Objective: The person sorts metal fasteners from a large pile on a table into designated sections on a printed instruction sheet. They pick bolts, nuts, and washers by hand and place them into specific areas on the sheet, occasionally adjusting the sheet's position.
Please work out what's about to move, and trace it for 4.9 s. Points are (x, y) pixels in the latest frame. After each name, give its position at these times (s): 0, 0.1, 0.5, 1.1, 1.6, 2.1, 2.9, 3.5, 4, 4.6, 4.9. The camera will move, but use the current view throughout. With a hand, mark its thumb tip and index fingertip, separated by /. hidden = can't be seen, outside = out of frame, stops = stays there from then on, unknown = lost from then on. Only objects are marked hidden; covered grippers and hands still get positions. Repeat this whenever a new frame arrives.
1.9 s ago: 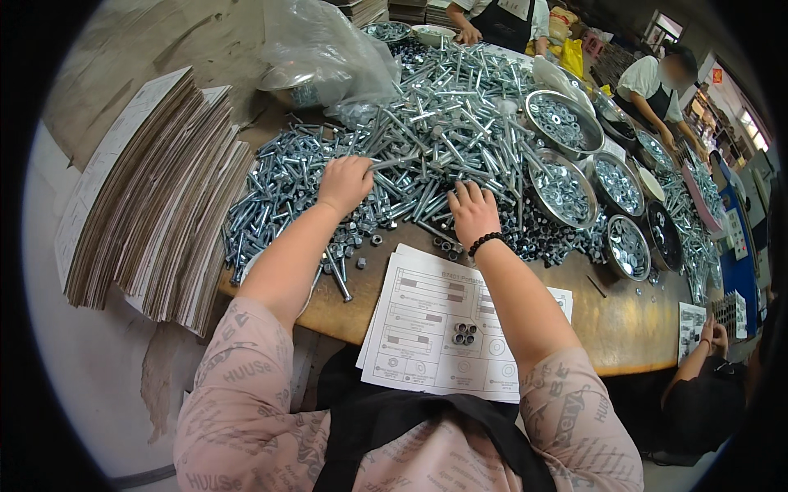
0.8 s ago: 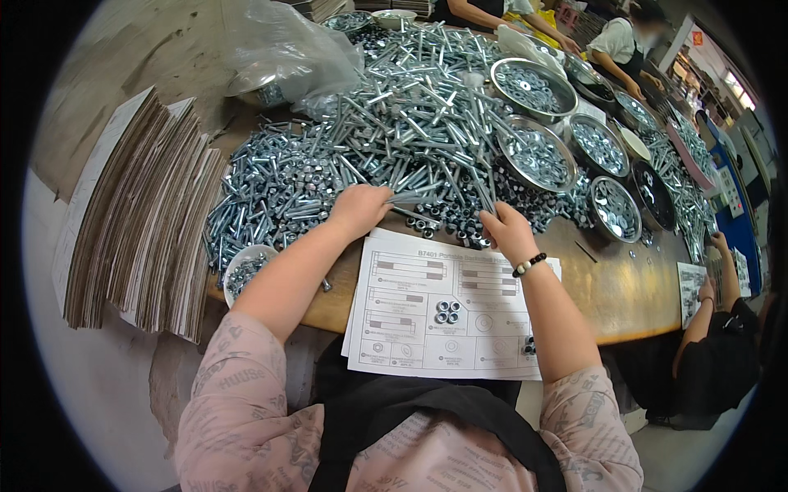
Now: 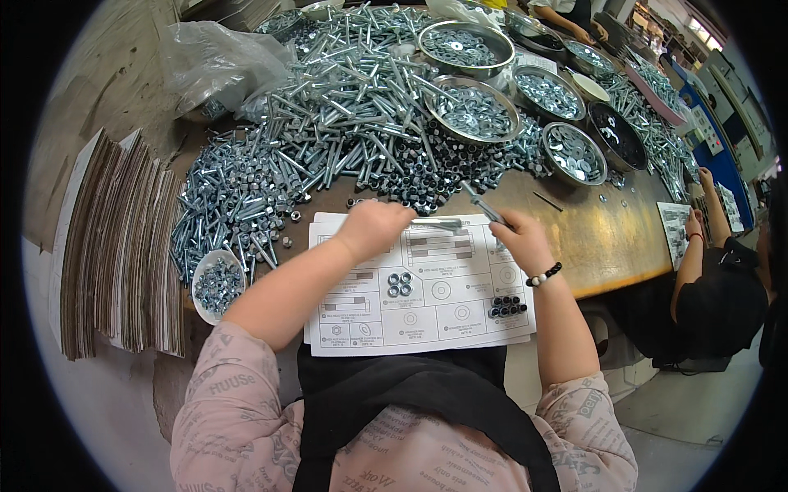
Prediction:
bunch of long silver bolts: (433, 224) (446, 231) (441, 249) (441, 245) (416, 241) (440, 242) (463, 244) (459, 245) (440, 243) (438, 245) (432, 248)
left hand: (396, 223)/(405, 215) (411, 234)/(423, 222) (417, 251)/(431, 217) (422, 233)/(428, 223) (405, 262)/(406, 209) (416, 261)/(419, 227) (432, 264)/(431, 230) (435, 263)/(429, 230) (408, 262)/(408, 220) (408, 259)/(411, 222) (326, 225)/(324, 196)
right hand: (493, 228)/(492, 215) (489, 229)/(489, 215) (476, 223)/(474, 212) (471, 221)/(468, 219) (432, 241)/(426, 228) (488, 215)/(476, 206) (474, 218)/(462, 208) (458, 219)/(456, 208) (473, 256)/(471, 220) (472, 259)/(465, 228) (465, 242)/(462, 212)

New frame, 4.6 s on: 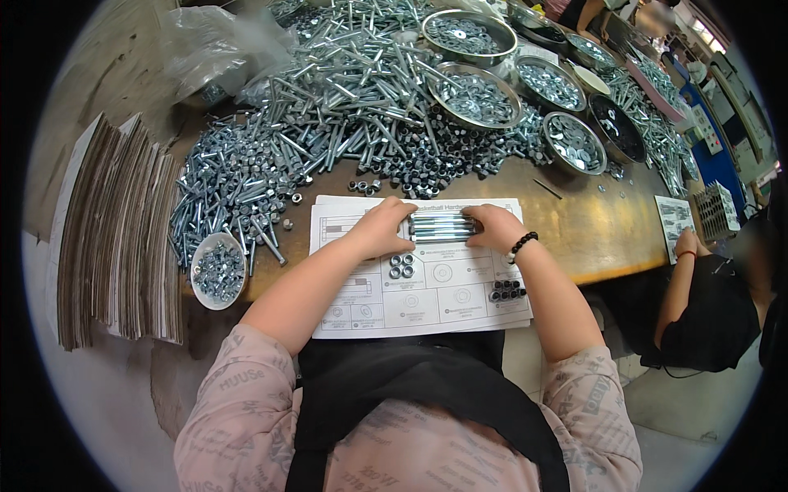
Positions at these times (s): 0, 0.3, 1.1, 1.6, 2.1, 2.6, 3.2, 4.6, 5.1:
bunch of long silver bolts: (441, 228) (435, 230) (403, 226) stops
left hand: (408, 243)/(412, 207) (327, 207)/(326, 179) (238, 225)/(234, 213) (253, 225)/(244, 216) (278, 230)/(279, 210) (292, 236)/(296, 223) (300, 238)/(300, 226) (206, 204)/(197, 186) (186, 185)/(186, 179)
right hand: (472, 244)/(466, 213) (466, 227)/(464, 197) (407, 243)/(401, 224) (413, 237)/(409, 220) (410, 237)/(406, 220) (411, 240)/(407, 224) (420, 235)/(417, 219) (445, 235)/(439, 219) (415, 238)/(409, 222)

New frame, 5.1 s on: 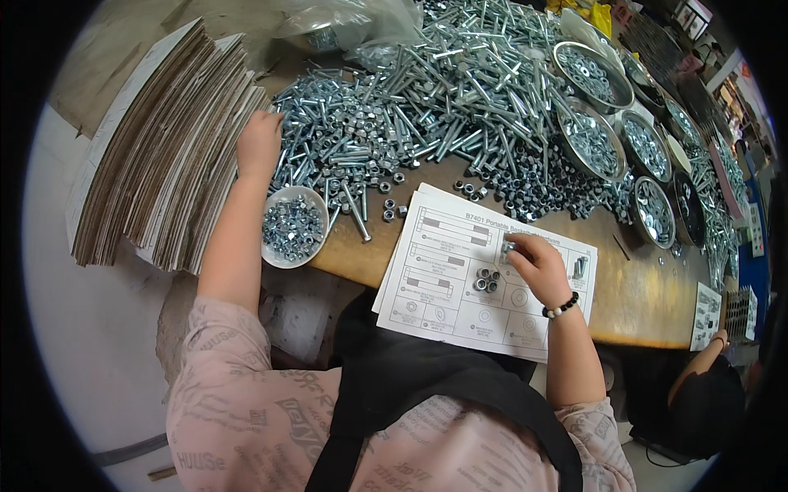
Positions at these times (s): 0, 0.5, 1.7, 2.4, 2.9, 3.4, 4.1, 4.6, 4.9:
pair of medium silver bolts: (276, 113) (439, 269) (431, 282) stops
small silver nut: hidden hidden hidden hidden hidden hidden (373, 244) (411, 305) (411, 305)
left hand: (280, 123)/(281, 117) (423, 259)/(434, 240) (406, 257)/(410, 236) (465, 194)/(468, 183) (463, 195)/(473, 181) (315, 208)/(313, 202) (372, 254)/(372, 235) (416, 291)/(419, 265) (412, 287)/(421, 272)
right hand: (509, 257)/(508, 240) (456, 285)/(459, 278) (484, 279)/(483, 265) (518, 235)/(518, 226) (544, 238)/(543, 230) (549, 261)/(548, 252) (555, 276)/(555, 265) (558, 278)/(560, 267) (575, 282)/(577, 273)

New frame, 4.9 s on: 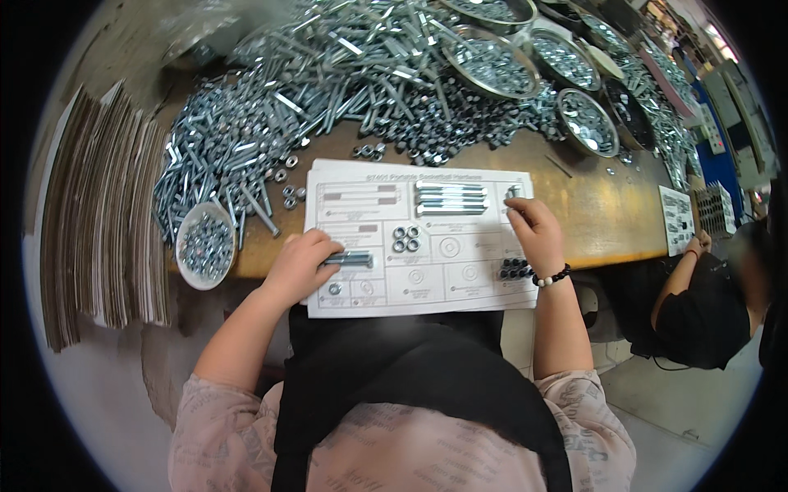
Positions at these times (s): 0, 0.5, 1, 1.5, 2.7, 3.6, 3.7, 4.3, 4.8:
stack of small silver washers: hidden hidden hidden (501, 55) (434, 268) (470, 272) (471, 271) (477, 274) (477, 274)
left hand: (334, 269)/(338, 251) (301, 242)/(301, 226) (301, 248)/(304, 232) (307, 247)/(310, 235) (418, 273)/(439, 251) (458, 277)/(470, 263) (457, 278)/(470, 265) (314, 229)/(314, 211) (287, 245)/(290, 235)
right hand: (509, 215)/(508, 205) (592, 141)/(595, 135) (513, 75)/(503, 65) (505, 62)/(500, 59) (424, 277)/(417, 259) (563, 240)/(552, 224) (569, 238)/(560, 224) (582, 143)/(583, 136) (565, 130)/(572, 129)

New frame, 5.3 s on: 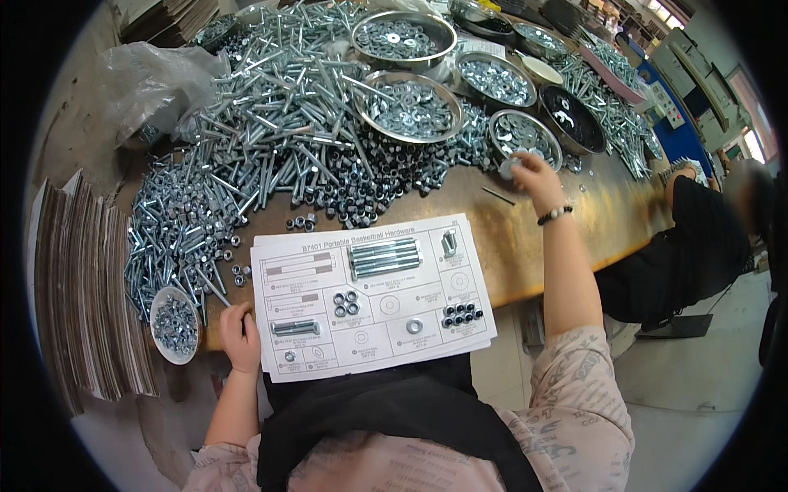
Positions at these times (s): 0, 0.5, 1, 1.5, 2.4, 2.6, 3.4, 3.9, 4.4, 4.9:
printed hardware instruction sheet: (372, 298) (372, 298) (366, 301) (370, 299) (374, 298) (394, 296) (533, 265) (553, 256) (545, 255) (551, 258)
large flat silver washer: (508, 169) (459, 272) (601, 241) stops
left hand: (246, 316)/(246, 306) (244, 315)/(245, 305) (262, 327)/(256, 305) (245, 309)/(253, 295) (251, 298)/(258, 292) (272, 303)/(282, 292) (464, 270)/(469, 262) (497, 267)/(496, 253) (397, 322)/(405, 301) (361, 326)/(369, 332)
right hand: (512, 169)/(509, 156) (458, 285)/(457, 271) (495, 287)/(499, 271) (498, 314)/(496, 300) (491, 321)/(491, 300) (507, 317)/(506, 298) (589, 300)/(593, 296) (596, 285)/(597, 279) (561, 298)/(554, 287) (574, 316)/(579, 308)

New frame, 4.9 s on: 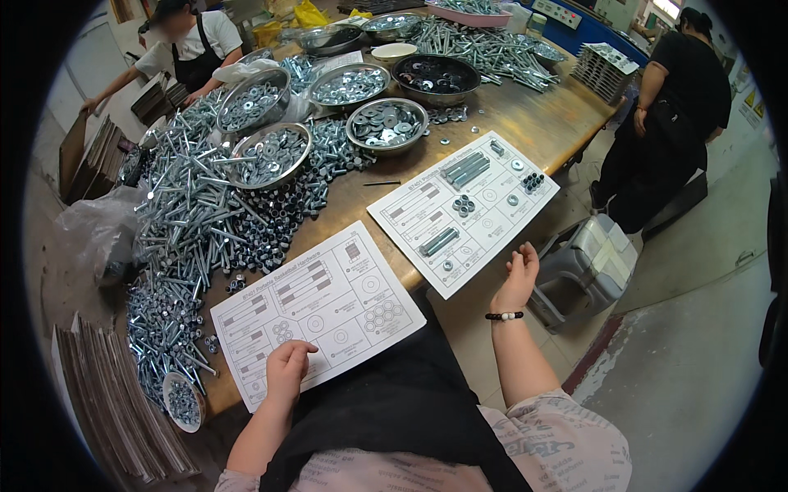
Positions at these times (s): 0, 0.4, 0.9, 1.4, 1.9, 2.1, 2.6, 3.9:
handful of silver washers: hidden hidden hidden hidden hidden hidden (368, 83) (356, 251)
left hand: (302, 346)/(314, 350) (297, 358)/(302, 357) (326, 305)/(322, 287) (345, 283)/(342, 265) (350, 290)/(347, 270) (350, 290)/(348, 270) (349, 290)/(348, 268) (347, 253)/(351, 246)
right hand: (521, 254)/(525, 243) (405, 231)/(400, 226) (455, 133)/(458, 130) (380, 97)/(382, 89) (372, 81)/(364, 83) (374, 82)/(362, 86) (373, 85)/(369, 83) (363, 246)/(357, 248)

